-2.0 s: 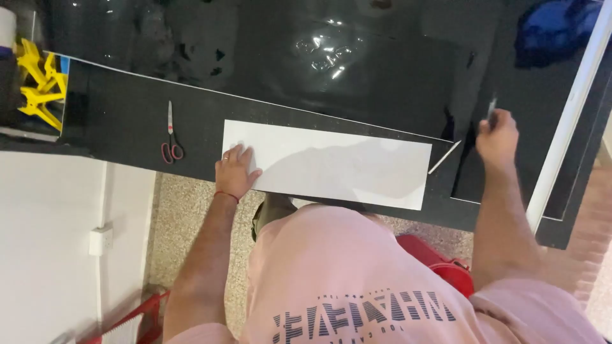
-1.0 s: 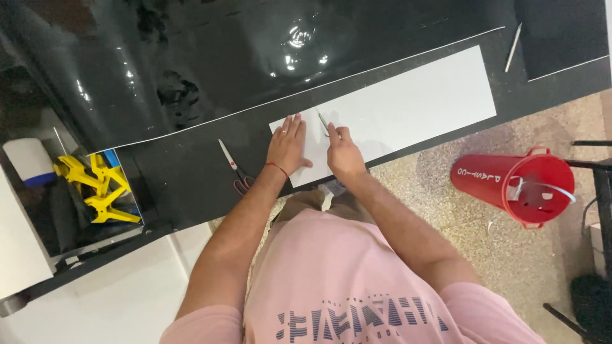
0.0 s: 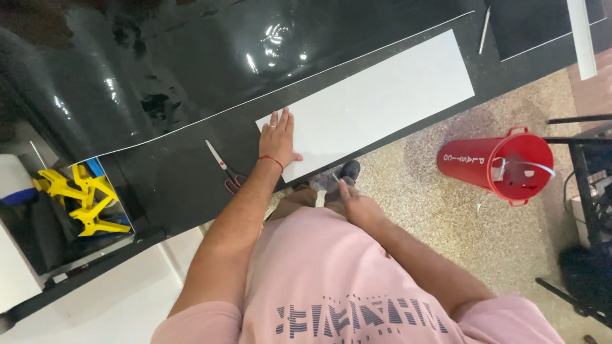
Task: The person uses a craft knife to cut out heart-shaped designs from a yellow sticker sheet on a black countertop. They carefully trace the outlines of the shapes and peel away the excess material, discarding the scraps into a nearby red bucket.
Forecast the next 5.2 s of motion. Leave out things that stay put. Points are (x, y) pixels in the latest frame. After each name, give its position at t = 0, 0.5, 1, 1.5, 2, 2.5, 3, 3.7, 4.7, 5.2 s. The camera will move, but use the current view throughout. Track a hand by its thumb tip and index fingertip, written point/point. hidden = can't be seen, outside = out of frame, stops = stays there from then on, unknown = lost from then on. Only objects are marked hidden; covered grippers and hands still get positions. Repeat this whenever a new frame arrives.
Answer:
gray utility knife: (338, 180) (352, 123) (370, 137) (486, 85) (537, 65) (518, 61) stops
long yellow-backed sticker sheet: (371, 102) (386, 94) (380, 101) stops
small white rectangular sheet: hidden (287, 153) (257, 150) stops
left hand: (301, 158)/(291, 116) (307, 182)/(280, 136) (260, 164)/(268, 158) (346, 133)/(348, 128) (446, 97)/(449, 80) (439, 63)/(432, 40) (437, 68)/(430, 51) (451, 51)/(455, 37) (441, 56)/(451, 41) (437, 65)/(434, 60)
right hand: (348, 207)/(341, 181) (359, 135)/(362, 125) (382, 150)/(378, 141) (489, 98)/(497, 84) (488, 69)/(490, 53) (470, 70)/(468, 52) (456, 52)/(454, 29) (449, 49)/(443, 47) (456, 41)/(450, 37) (466, 56)/(463, 42)

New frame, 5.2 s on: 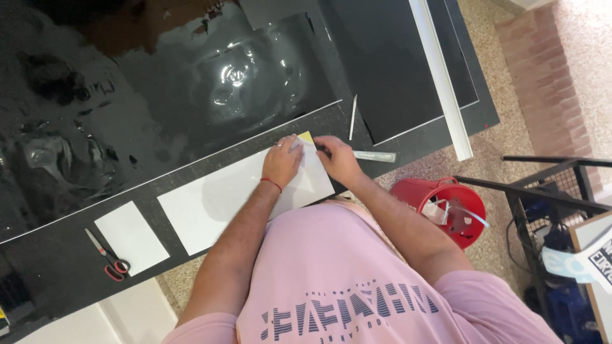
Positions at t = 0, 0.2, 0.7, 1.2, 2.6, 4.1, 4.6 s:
white vinyl layer with heart cutouts: (302, 147) (304, 154) (300, 162) (296, 160) (285, 169) (279, 170) (279, 170)
left hand: (303, 152)/(301, 147) (305, 152)/(296, 152) (292, 151)/(289, 147) (279, 146)/(281, 136) (276, 178)/(270, 154) (279, 189)/(271, 149) (280, 190)/(264, 158)
right hand: (318, 151)/(314, 138) (318, 177)/(316, 155) (317, 186)/(316, 160) (316, 192)/(313, 174) (309, 193)/(309, 178) (301, 197)/(297, 187) (347, 125)/(338, 114)

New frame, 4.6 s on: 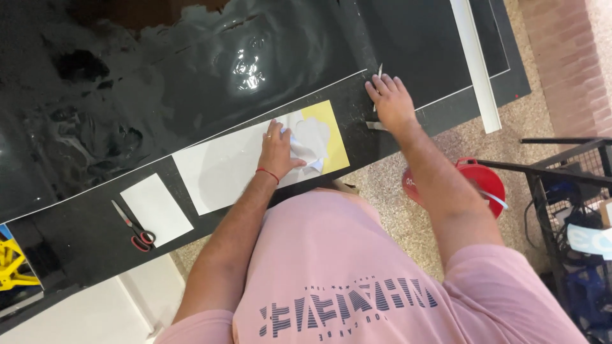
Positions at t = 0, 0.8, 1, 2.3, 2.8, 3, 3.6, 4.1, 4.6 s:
thin silver craft knife: (378, 84) (351, 150) (349, 157) (341, 162) (339, 171) (338, 171) (339, 172) (327, 149) (323, 146)
white vinyl layer with heart cutouts: (305, 143) (305, 143) (304, 144) (306, 145) (307, 145) (307, 144) (301, 146) (288, 151) (281, 156)
left hand: (306, 163)/(290, 131) (304, 163)/(285, 131) (304, 162)/(285, 131) (305, 161)/(304, 127) (306, 163)/(305, 129) (306, 163)/(304, 129) (295, 164)/(290, 125) (286, 173)/(274, 133) (282, 177)/(265, 137)
right hand: (375, 97)/(366, 85) (336, 155)/(336, 149) (335, 156)/(337, 152) (332, 161)/(336, 159) (328, 161)/(333, 165) (327, 161)/(331, 164) (324, 161)/(321, 157) (311, 153)/(319, 140) (303, 158)/(316, 139)

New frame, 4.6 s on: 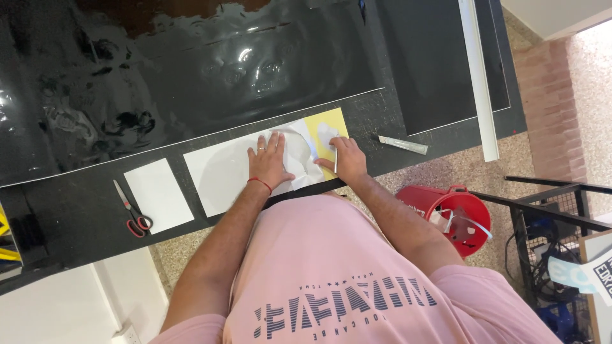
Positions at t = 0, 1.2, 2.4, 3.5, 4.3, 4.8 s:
thin silver craft knife: (337, 153) (337, 156) (327, 179) (329, 151) (325, 159) (321, 168)
long yellow-backed sticker sheet: (269, 162) (269, 162) (269, 162) (282, 159) (283, 155) (285, 155)
white vinyl layer with heart cutouts: (295, 157) (285, 162) (278, 159) (265, 167) (260, 165) (257, 166)
left hand: (294, 177)/(282, 137) (270, 184)/(262, 142) (258, 176)/(262, 143) (246, 196)/(236, 156) (235, 191)/(221, 159) (231, 188)/(221, 156)
right hand: (316, 161)/(331, 145) (324, 161)/(330, 146) (316, 178)/(318, 174) (314, 167)/(322, 145) (312, 161)/(313, 150) (310, 170)/(313, 167)

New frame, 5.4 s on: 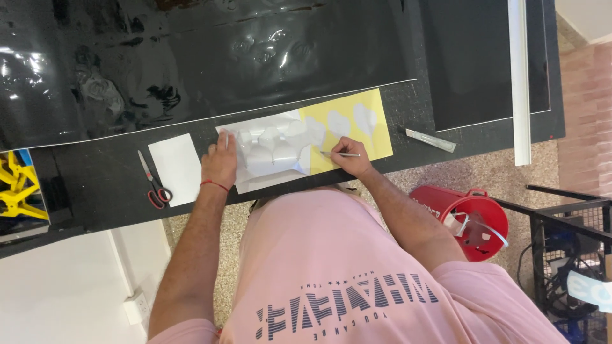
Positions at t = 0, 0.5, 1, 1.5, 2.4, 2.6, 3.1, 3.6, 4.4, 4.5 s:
thin silver craft knife: (341, 154) (341, 150) (337, 146) (315, 157) (316, 152) (314, 153) (302, 155) (299, 154) (298, 150) (298, 149)
long yellow-backed sticker sheet: (306, 140) (307, 140) (310, 136) (310, 137) (319, 137) stops
white vinyl layer with heart cutouts: (268, 151) (257, 148) (248, 148) (247, 150) (234, 145) (232, 147) (224, 151) (218, 157) (215, 162) (212, 159)
left hand: (226, 164)/(231, 136) (215, 156)/(215, 135) (196, 161)/(200, 134) (199, 166)/(203, 140) (178, 154)/(182, 132) (172, 153)/(176, 132) (162, 153)/(164, 133) (151, 161)/(152, 141) (154, 167)/(153, 146) (149, 167)/(147, 147)
right hand: (331, 154)/(334, 151) (320, 156)/(325, 143) (320, 156)/(329, 137) (304, 158)/(301, 149) (297, 160)/(311, 144) (299, 159)/(309, 144) (294, 161)/(294, 147) (288, 165)/(293, 148) (285, 149)/(292, 141) (285, 149)/(292, 140)

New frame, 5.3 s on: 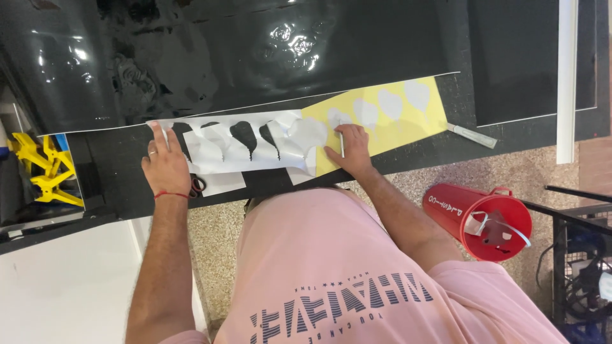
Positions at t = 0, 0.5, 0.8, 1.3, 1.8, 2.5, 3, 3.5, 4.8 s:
thin silver craft knife: (341, 140) (344, 138) (328, 152) (326, 150) (322, 148) (319, 147) (309, 132) (307, 130) (366, 125)
white vinyl layer with heart cutouts: (240, 144) (232, 143) (231, 141) (228, 140) (219, 140) (217, 131) (228, 174) (211, 225) outside
left hand: (172, 146)/(168, 128) (163, 141)/(158, 124) (165, 144)/(161, 126) (158, 142)/(155, 121) (144, 144)/(140, 121) (136, 120)/(137, 112) (146, 215)/(151, 212) (122, 273)/(140, 265) outside
right hand: (327, 147)/(335, 130) (325, 150)/(340, 128) (324, 154)/(318, 143) (317, 156)/(317, 144) (305, 159)/(316, 142) (302, 161)/(315, 139) (299, 160)/(304, 125) (299, 164)/(303, 125) (346, 166)/(349, 137)

